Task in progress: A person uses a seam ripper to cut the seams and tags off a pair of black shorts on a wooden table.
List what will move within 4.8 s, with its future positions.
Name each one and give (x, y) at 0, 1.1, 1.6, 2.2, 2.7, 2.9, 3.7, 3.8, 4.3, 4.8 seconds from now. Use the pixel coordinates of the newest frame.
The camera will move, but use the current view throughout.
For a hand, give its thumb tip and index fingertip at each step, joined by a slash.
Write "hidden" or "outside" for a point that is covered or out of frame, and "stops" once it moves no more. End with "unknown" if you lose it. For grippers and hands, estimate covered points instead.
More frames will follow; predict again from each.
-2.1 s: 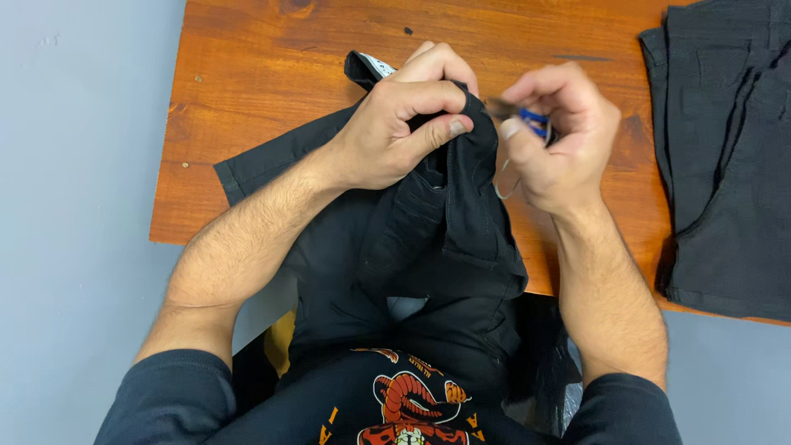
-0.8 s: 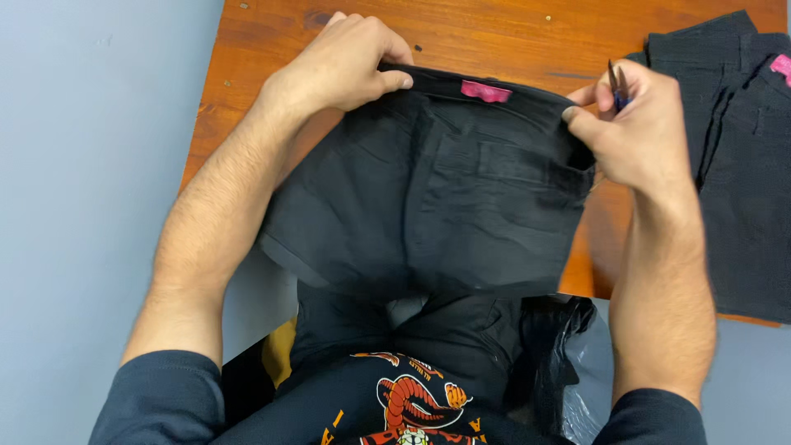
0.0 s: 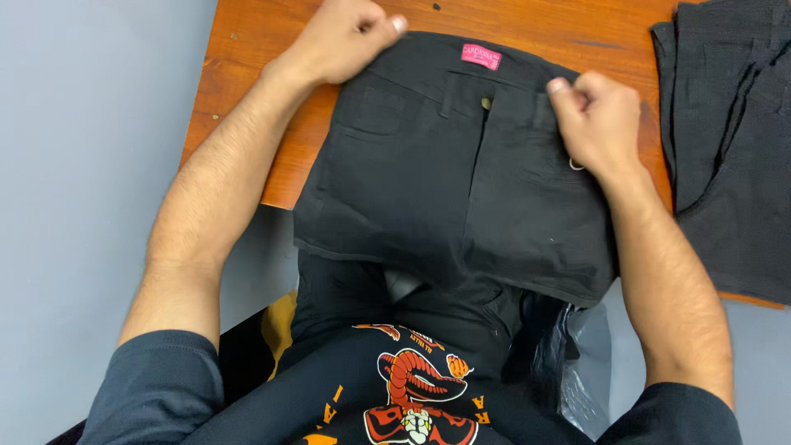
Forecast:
black shorts with pink label: (463, 173) (456, 165) (457, 166) (456, 164) (452, 166) stops
blue thread snips: (578, 109) (488, 105) (454, 118) (448, 113) stops
left hand: (409, 28)/(371, 57) (417, 99)/(408, 98) (403, 126)/(402, 108) (404, 113)/(400, 114) (409, 114)/(408, 117) stops
right hand: (558, 88)/(583, 121) (462, 113)/(471, 105) (446, 129)/(444, 107) (436, 125)/(440, 108) (442, 123)/(441, 109) (445, 124)/(443, 111) (435, 124)/(439, 114) stops

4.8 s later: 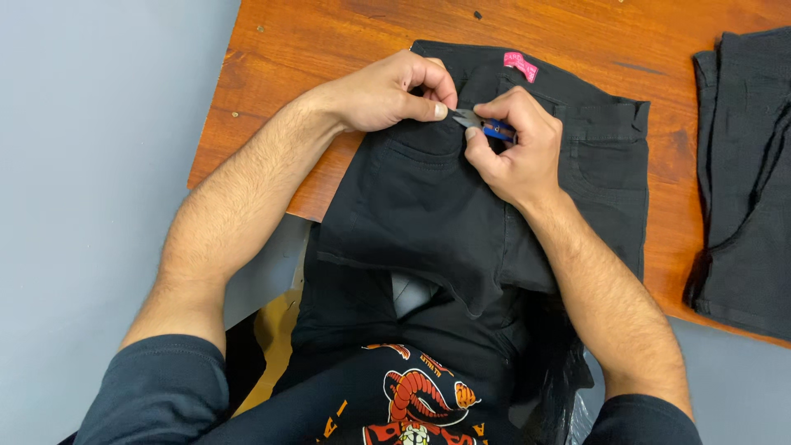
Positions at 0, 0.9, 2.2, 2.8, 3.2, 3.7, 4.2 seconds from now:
black shorts with pink label: (486, 180) (489, 177) (497, 163) (499, 164) (499, 166) (498, 167) (501, 176)
blue thread snips: (487, 126) (523, 112) (498, 109) (503, 113) (500, 114) (510, 111) (476, 148)
left hand: (447, 121)/(451, 124) (410, 86)/(389, 94) (450, 67)/(455, 73) (453, 71)/(455, 77) (455, 75)/(461, 79) (453, 71)/(449, 77) (461, 81)/(447, 87)
right hand: (476, 129)/(482, 122) (484, 115)/(511, 107) (483, 119)/(490, 102) (490, 123)/(495, 107) (484, 120)/(490, 109) (491, 120)/(500, 104) (438, 126)/(454, 113)

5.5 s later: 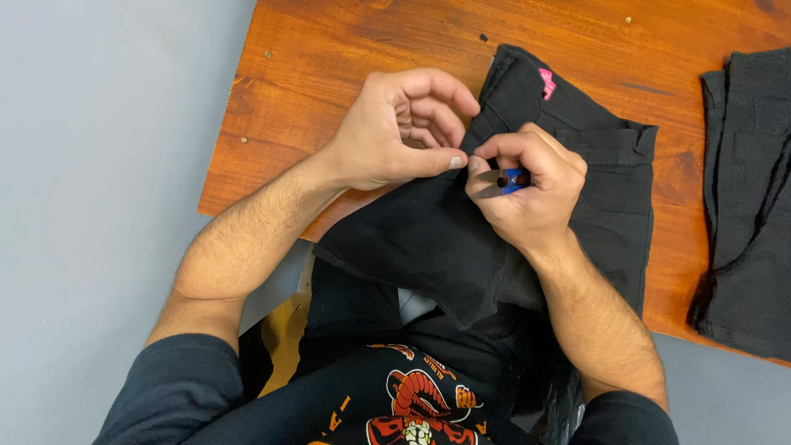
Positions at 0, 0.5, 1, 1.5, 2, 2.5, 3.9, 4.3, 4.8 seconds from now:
black shorts with pink label: (507, 208) (496, 205) (496, 193) (501, 201) (506, 200) (495, 200) (513, 205) (509, 208) (505, 208)
blue thread snips: (506, 180) (533, 183) (564, 160) (591, 140) (613, 124) (573, 151) (616, 152) (596, 142) (593, 145)
left hand: (469, 169)/(474, 120) (463, 156)/(463, 125) (432, 113)/(415, 89) (483, 119)/(481, 82) (546, 142)/(551, 132) (531, 155)/(547, 132) (587, 136)/(589, 132) (595, 147)/(600, 138) (596, 148)/(604, 138)
right hand: (477, 157)/(482, 164) (507, 172)/(512, 187) outside/(783, 233) (737, 358)/(697, 344) (571, 135)/(575, 130) (542, 171)/(558, 163) (616, 150)/(597, 145) (601, 154)/(588, 165) (608, 151)/(595, 166)

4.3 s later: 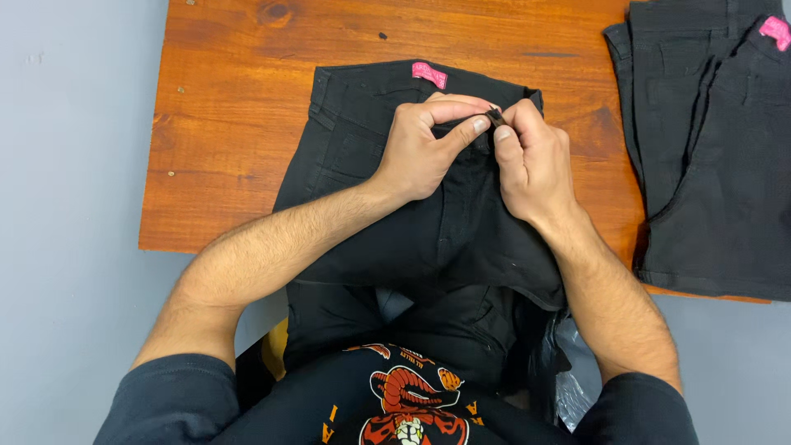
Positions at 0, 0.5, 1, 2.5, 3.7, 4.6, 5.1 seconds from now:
black shorts with pink label: (430, 198) (428, 198) (424, 189) (425, 193) (407, 195) (408, 194) (400, 193)
blue thread snips: (499, 121) (500, 124) (511, 129) (467, 115) (452, 147) (472, 142) (447, 163)
left hand: (490, 126)/(495, 117) (491, 127)/(498, 116) (404, 101)/(407, 97) (414, 136)/(419, 123) (413, 140)/(409, 147) (422, 143)/(417, 163) (423, 157)/(413, 174)
right hand: (504, 132)/(499, 144) (512, 127)/(508, 143) (495, 139)/(501, 132) (431, 133)/(432, 112) (435, 160)/(460, 145) (445, 165)/(459, 129) (435, 174)/(448, 161)

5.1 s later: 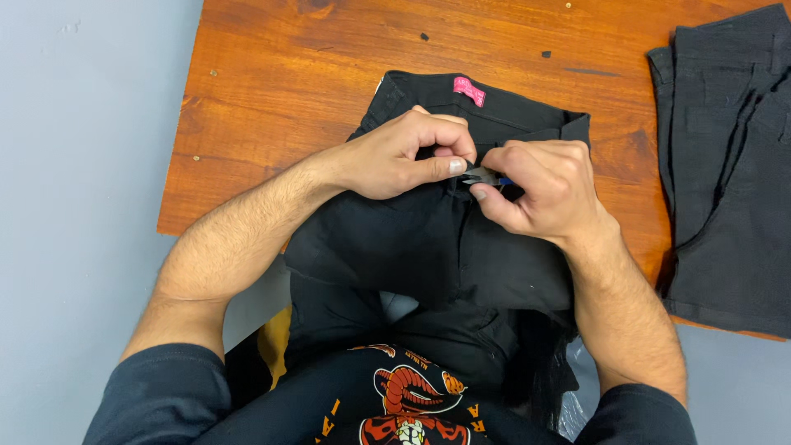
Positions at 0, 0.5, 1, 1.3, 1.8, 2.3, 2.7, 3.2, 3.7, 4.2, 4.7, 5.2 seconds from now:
blue thread snips: (489, 177) (500, 171) (521, 150) (497, 140) (504, 95) (489, 127) (492, 128) (502, 130) (527, 145) (487, 172) (479, 173) (468, 180)
left hand: (474, 170)/(459, 186) (474, 166)/(461, 183) (415, 146)/(420, 126) (316, 45)/(336, 50) (394, 112)/(398, 80) (435, 120)/(443, 81) (432, 121)/(454, 108) (443, 144)/(447, 151) (449, 138)/(456, 147) (465, 161)/(443, 180) (469, 150)/(444, 175) (470, 157)/(446, 177)
right hand: (477, 187)/(490, 174) (482, 175)/(494, 169) (479, 157)/(487, 150) (471, 144)/(477, 134) (479, 94)/(464, 102) (441, 133)/(451, 123) (454, 137)/(454, 121) (452, 145)/(460, 132) (491, 168)/(497, 137) (464, 190)/(484, 175) (455, 185)/(474, 167) (455, 187)/(477, 183)

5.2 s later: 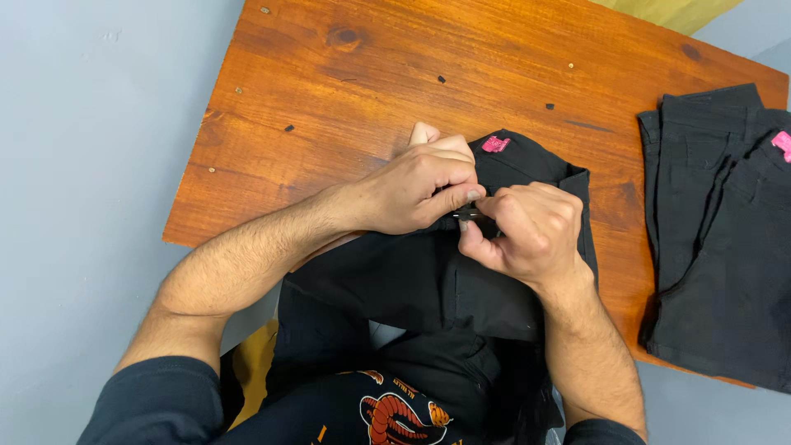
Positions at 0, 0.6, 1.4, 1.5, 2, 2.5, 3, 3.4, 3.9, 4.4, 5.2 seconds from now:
black shorts with pink label: (451, 247) (443, 236) (460, 232) (463, 231) (475, 239) (472, 237) (475, 240) stops
blue thread snips: (476, 215) (521, 182) (595, 172) (601, 174) (598, 161) (487, 175) (509, 177) (510, 173) (504, 172) (501, 176) (505, 179)
left hand: (483, 196)/(457, 212) (438, 197)/(435, 179) (410, 102)/(388, 117) (420, 130)/(404, 129) (450, 135)/(459, 138) (457, 158)/(482, 121) (458, 149)/(478, 128) (460, 157)/(481, 134) stops
right hand: (464, 222)/(483, 218) (487, 183)/(511, 170) (567, 173)/(579, 171) (567, 173)/(576, 171) (560, 142)/(564, 142) (469, 157)/(477, 156) (481, 159)/(483, 154) (491, 172)/(502, 167) (491, 176)/(500, 163) (490, 176)/(501, 167) (498, 178)/(507, 175)

